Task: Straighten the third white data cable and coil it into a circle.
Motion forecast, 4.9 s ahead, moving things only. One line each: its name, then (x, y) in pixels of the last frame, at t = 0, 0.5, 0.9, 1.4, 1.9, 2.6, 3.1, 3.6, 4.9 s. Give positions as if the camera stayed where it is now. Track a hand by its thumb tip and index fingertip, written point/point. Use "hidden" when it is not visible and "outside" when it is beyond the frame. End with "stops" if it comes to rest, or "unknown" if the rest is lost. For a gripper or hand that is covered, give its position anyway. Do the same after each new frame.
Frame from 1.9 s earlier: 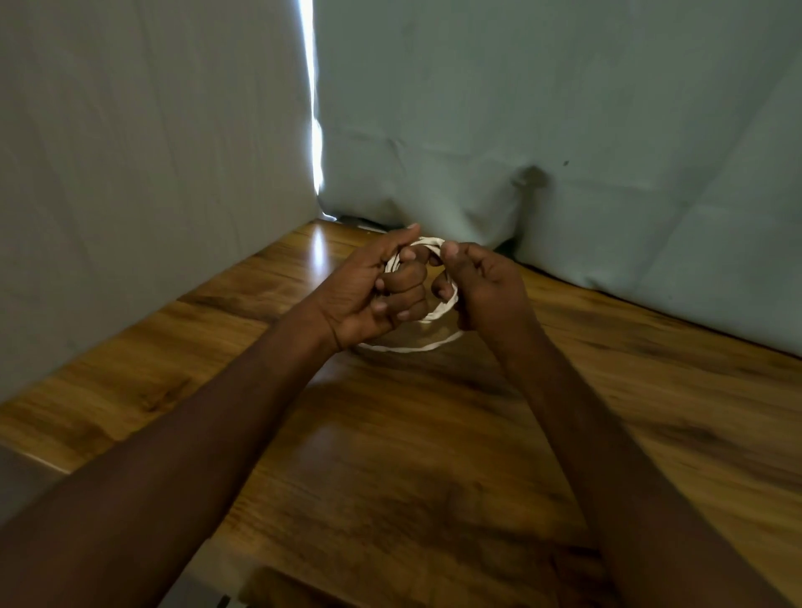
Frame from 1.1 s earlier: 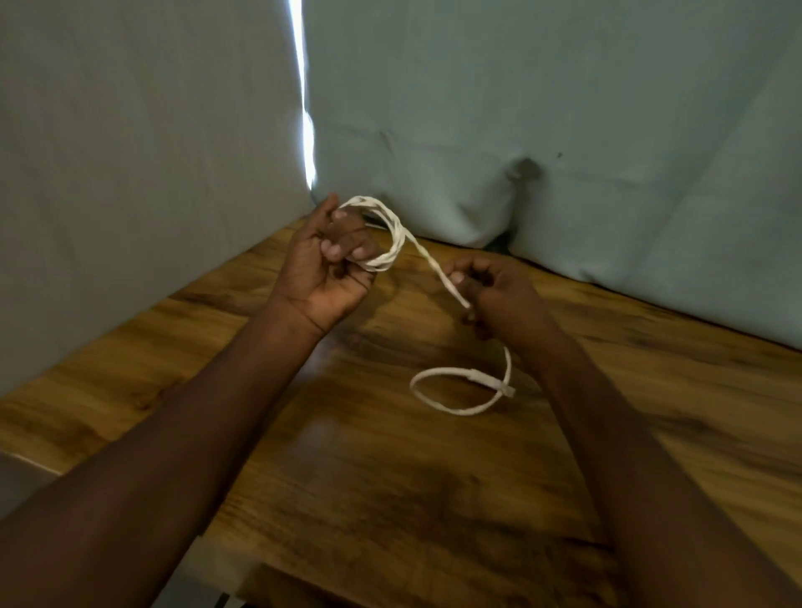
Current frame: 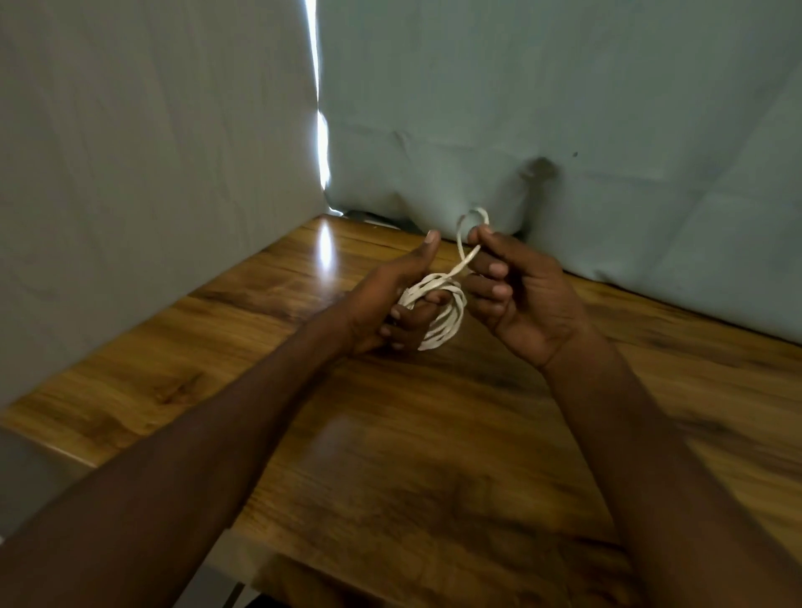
white data cable: (439, 308) (447, 304) (447, 314) (450, 303) (425, 276) (439, 274) (421, 265) (402, 274) (458, 313)
left hand: (440, 242)/(435, 306) (448, 251)/(435, 286) (446, 273)/(446, 301) (453, 260)/(450, 292) (423, 233)/(418, 258) (432, 234)/(432, 263) (408, 225)/(406, 247) (403, 228)/(413, 264) (466, 267)/(471, 296)
right hand: (480, 234)/(465, 243) (470, 239)/(457, 240) (471, 243)/(475, 283) (501, 230)/(484, 271) (455, 243)/(428, 261) (462, 260)/(439, 265) (448, 255)/(431, 287) (398, 298)/(396, 298) (482, 272)/(484, 303)

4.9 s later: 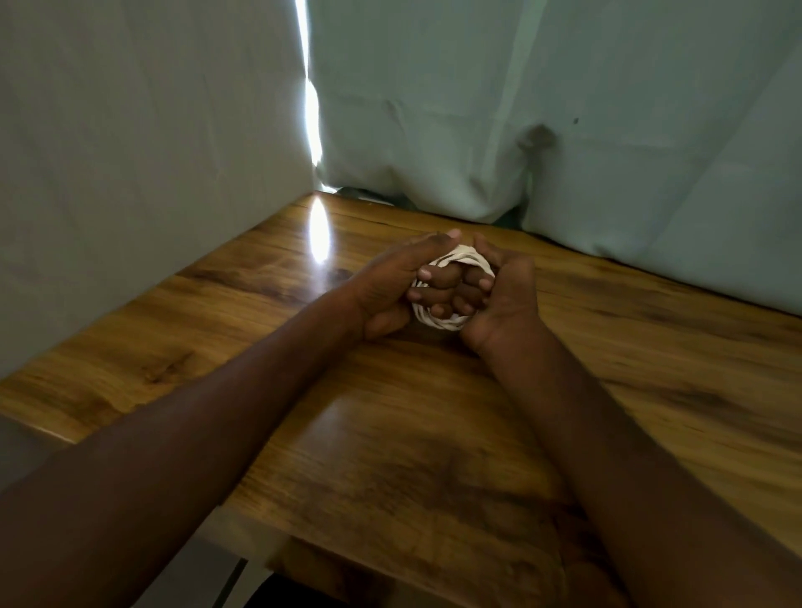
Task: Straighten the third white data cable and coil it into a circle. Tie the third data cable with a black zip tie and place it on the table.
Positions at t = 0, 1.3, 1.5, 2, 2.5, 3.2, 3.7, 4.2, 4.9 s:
white data cable: (452, 287) (491, 339) (506, 366) (750, 427) (736, 388) (483, 248) (515, 240) (539, 247) (513, 269)
black zip tie: hidden outside outside outside outside (489, 257) (508, 257) (519, 220) (502, 204)
left hand: (460, 238)/(466, 268) (486, 292)/(487, 331) (496, 308)/(492, 357) (737, 354)/(743, 401) (709, 324)/(726, 362) (461, 214)/(470, 240) (506, 216)/(505, 254) (536, 237)/(528, 272) (535, 229)/(529, 237)
right hand: (478, 245)/(479, 276) (537, 284)/(522, 306) (551, 319)/(538, 329) outside outside (499, 275)/(500, 274) (512, 253)/(507, 258) (534, 252)/(529, 255) (527, 241)/(517, 244)

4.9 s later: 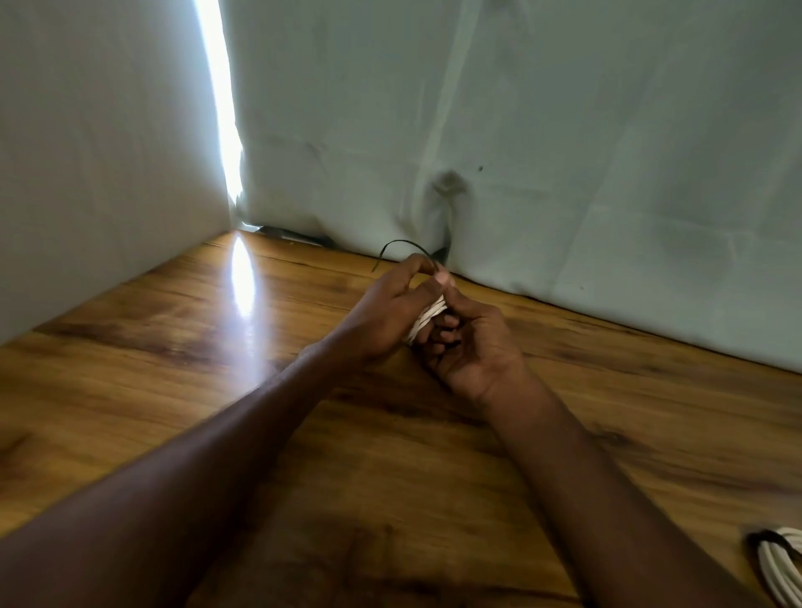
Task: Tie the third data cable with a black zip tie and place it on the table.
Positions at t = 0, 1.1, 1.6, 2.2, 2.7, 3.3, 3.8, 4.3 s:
white data cable: (429, 316) (381, 298) (389, 301) (394, 306) (400, 306) (377, 296) (389, 301) (415, 321)
black zip tie: (420, 248) (403, 285) (403, 311) (407, 288) (394, 247) (401, 289) (401, 298) (423, 346)
left hand: (446, 277)/(444, 283) (354, 246)/(363, 277) (370, 246)/(387, 275) (390, 235)/(385, 242) (390, 256)/(407, 266) (357, 261)/(371, 267) (373, 258)/(391, 266) (405, 266)/(417, 288)
right hand: (441, 287)/(431, 291) (468, 252)/(455, 265) (462, 256)/(445, 269) (446, 271)/(429, 269) (414, 297)/(407, 295) (479, 290)/(471, 291) (478, 309)/(469, 316) (457, 267)/(446, 267)

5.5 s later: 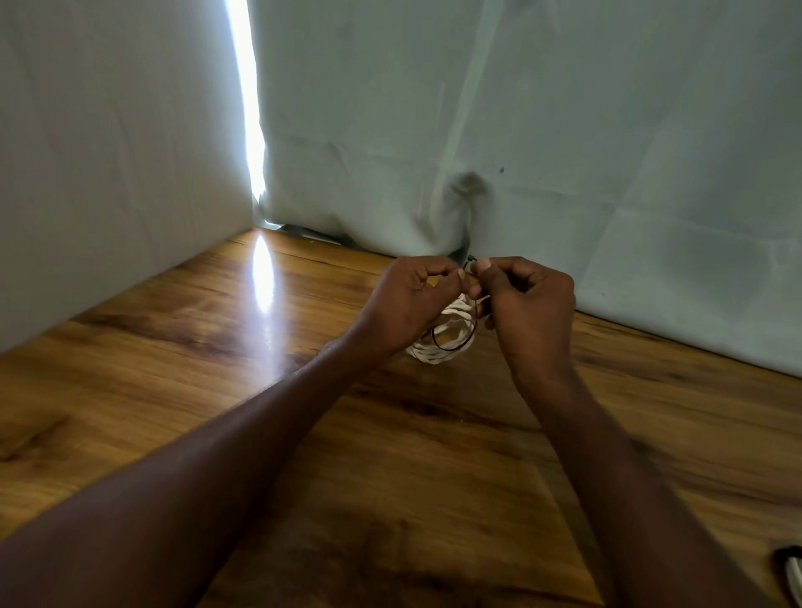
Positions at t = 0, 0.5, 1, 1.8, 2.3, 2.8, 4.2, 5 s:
white data cable: (444, 330) (444, 331) (443, 331) (447, 339) (440, 347) (420, 312) (419, 300) (430, 293)
black zip tie: (449, 349) (449, 349) (448, 346) (460, 342) (478, 308) (433, 281) (453, 295) (460, 285)
left hand: (459, 274)/(469, 295) (461, 275)/(470, 292) (459, 275)/(465, 294) (472, 285)/(482, 297) (467, 285)/(470, 306) (428, 250)/(431, 277) (410, 254)/(411, 273) (418, 258)/(426, 260)
right hand: (486, 262)/(473, 267) (487, 260)/(481, 266) (477, 271)/(486, 243) (490, 279)/(481, 277) (510, 259)/(506, 254) (499, 271)/(509, 261) (464, 309)/(452, 311) (468, 302)/(458, 301)

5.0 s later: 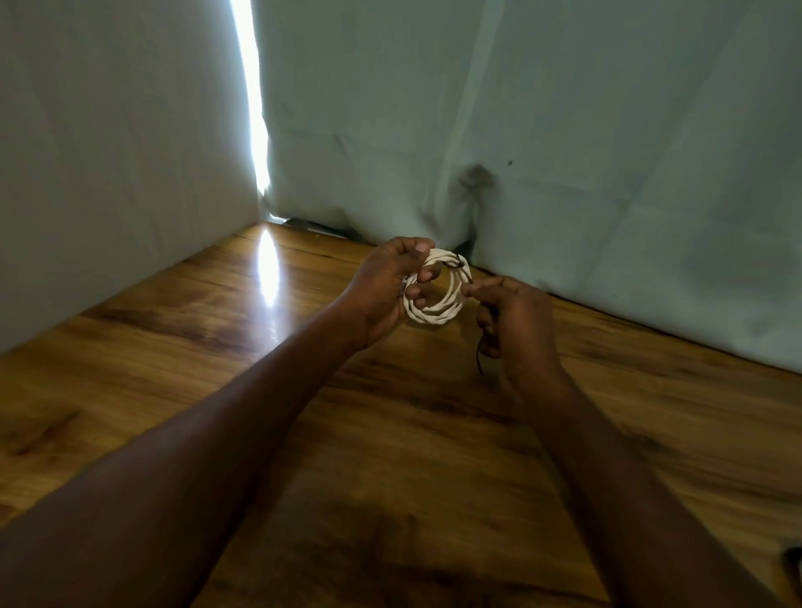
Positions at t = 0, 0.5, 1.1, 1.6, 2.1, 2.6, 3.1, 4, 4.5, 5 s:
white data cable: (437, 287) (437, 290) (440, 286) (467, 320) (445, 296) (446, 294) (468, 330) (502, 363) (505, 361) (503, 335)
black zip tie: (467, 278) (453, 276) (448, 264) (504, 274) (454, 273) (449, 274) (498, 283) (525, 316) (531, 328) (510, 300)
left hand: (425, 251)/(433, 253) (423, 254)/(439, 255) (421, 247)/(438, 248) (477, 286)/(482, 282) (445, 270)/(446, 260) (426, 271)/(447, 254) (469, 304)/(483, 294) (507, 346)/(508, 327) (511, 337)/(524, 304) (488, 303)/(506, 298)
right hand: (475, 296)/(465, 295) (461, 297)/(458, 299) (472, 272)/(461, 277) (544, 241)/(526, 256) (469, 273)/(463, 284) (465, 283)/(457, 293) (534, 249)/(519, 265) (566, 256)/(547, 270) (531, 290)/(524, 300) (508, 335)/(511, 346)

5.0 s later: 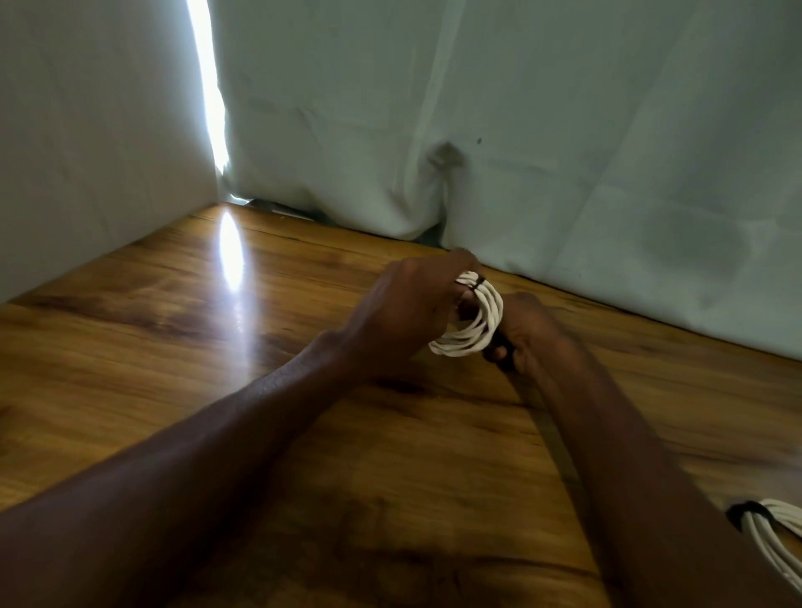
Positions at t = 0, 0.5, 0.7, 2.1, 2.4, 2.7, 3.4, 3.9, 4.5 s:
white data cable: (471, 317) (413, 296) (413, 298) (438, 327) (441, 332) (444, 326) (407, 311) stops
black zip tie: (479, 282) (414, 274) (418, 269) (477, 259) (467, 269) (453, 292) (409, 279) stops
left hand: (457, 285)/(474, 279) (408, 278)/(410, 274) (418, 278)/(410, 292) (442, 267)/(438, 278) (453, 272)/(455, 276) (449, 266)/(442, 279) (407, 246)/(398, 288) (406, 249)/(395, 294) (407, 245)/(410, 279)
right hand: (477, 317)/(479, 328) (416, 290)/(424, 260) (427, 291)/(428, 260) (458, 266)/(459, 272) (451, 288)/(442, 284) (438, 277)/(431, 284) (417, 290)/(429, 254) (417, 291)/(417, 272) (423, 289)/(413, 251)

